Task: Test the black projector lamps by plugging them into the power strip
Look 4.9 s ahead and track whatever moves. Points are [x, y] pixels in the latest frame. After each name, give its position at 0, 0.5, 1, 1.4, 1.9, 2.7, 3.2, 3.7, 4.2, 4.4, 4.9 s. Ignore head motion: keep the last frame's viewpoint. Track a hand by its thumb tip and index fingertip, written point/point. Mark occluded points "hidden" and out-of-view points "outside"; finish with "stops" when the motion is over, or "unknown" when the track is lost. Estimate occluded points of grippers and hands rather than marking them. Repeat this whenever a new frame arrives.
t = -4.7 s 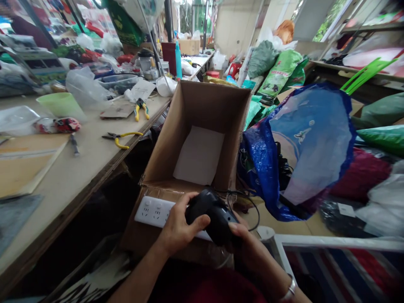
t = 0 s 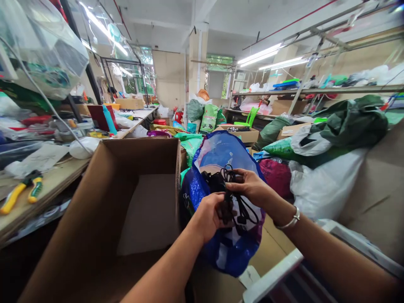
black projector lamp: [222, 192] [216, 188] [200, 193] [146, 239] [176, 258] [186, 284] [169, 278] [102, 257] [125, 260] [121, 270] [107, 288]
left hand: [231, 197]/[232, 197] [218, 148]/[219, 155] [192, 67]/[215, 96] [149, 260]/[160, 225] [150, 259]/[157, 247] outside outside outside outside outside outside
right hand: [224, 186]/[223, 176] [232, 191]/[229, 176] [213, 118]/[212, 96] [183, 86]/[154, 92] [209, 238]/[204, 205] outside/[204, 251] [212, 296]/[206, 270] outside outside outside outside

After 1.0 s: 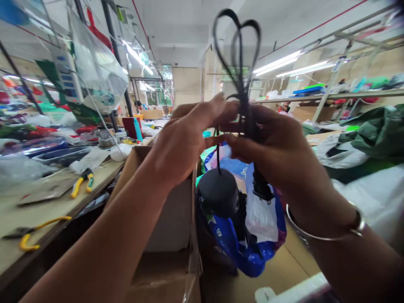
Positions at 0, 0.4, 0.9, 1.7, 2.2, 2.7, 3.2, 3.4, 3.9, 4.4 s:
black projector lamp: [218, 192] [176, 223] [192, 256] [200, 286] [184, 277] [130, 245] [147, 252] [143, 260] [131, 276] [131, 291]
left hand: [215, 95]/[233, 116] [169, 252]/[177, 224] [169, 253]/[174, 245] [181, 301]/[170, 302] outside [116, 293]/[106, 289] [131, 300]/[115, 294] [132, 302]/[122, 287] outside/[131, 292] outside/[121, 282]
right hand: [230, 131]/[229, 112] [208, 109]/[190, 115] [224, 239]/[219, 209] outside/[218, 256] outside/[220, 277] outside outside outside outside outside

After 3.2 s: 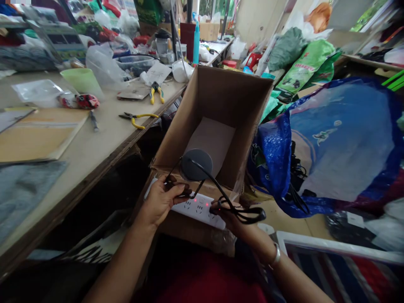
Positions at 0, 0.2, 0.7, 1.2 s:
black projector lamp: [196, 167] [192, 170] [182, 175] [181, 183]
left hand: [188, 186]/[176, 180] [188, 187]/[179, 178] [184, 189]/[183, 183] [171, 184]/[176, 176]
right hand: [217, 210]/[210, 215] [216, 216]/[205, 221] [206, 221]/[199, 215] [206, 217]/[200, 211]

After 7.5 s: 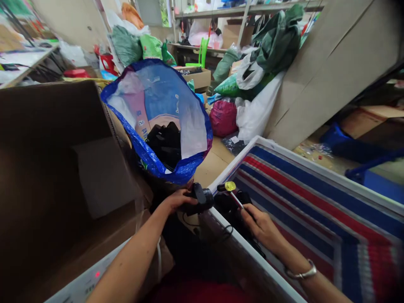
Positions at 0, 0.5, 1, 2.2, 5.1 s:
black projector lamp: [199, 199] [201, 203] [201, 202] [201, 210] hidden
small yellow-tipped mallet: [237, 200] [249, 188] [244, 198] [243, 203] hidden
left hand: [195, 194]/[196, 195] [195, 198]/[196, 197] [200, 201]/[197, 200] [204, 227]/[186, 202] unknown
right hand: [241, 210]/[238, 215] [249, 201]/[246, 205] [245, 208]/[251, 220] [217, 240]/[232, 217] unknown

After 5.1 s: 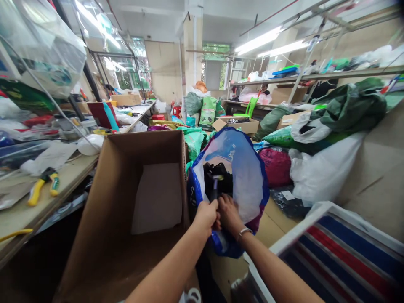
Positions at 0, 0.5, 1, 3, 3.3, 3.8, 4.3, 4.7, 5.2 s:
black projector lamp: hidden [247, 177] hidden [176, 254] [159, 237] [95, 243] [121, 245] [134, 243] [140, 239]

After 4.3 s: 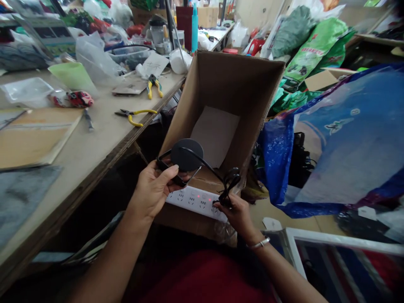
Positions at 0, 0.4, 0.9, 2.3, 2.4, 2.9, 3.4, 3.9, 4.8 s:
black projector lamp: [186, 157] [191, 162] [194, 161] [235, 206] [241, 216] [255, 233] [251, 245] [255, 238] [255, 231]
left hand: [181, 167]/[175, 160] [187, 171]/[180, 163] [189, 171]/[184, 161] [213, 228]/[227, 219] [213, 235]/[229, 228] [217, 233]/[240, 225] [221, 233]/[246, 231] [250, 206]/[254, 205] [240, 203]/[242, 198]
right hand: [215, 203]/[221, 207] [213, 213]/[210, 216] [207, 213]/[208, 216] [266, 228]/[246, 206] [257, 234]/[246, 209] [252, 275]/[253, 219] [265, 296]/[246, 227] [281, 242]/[243, 245] [278, 246]/[265, 231]

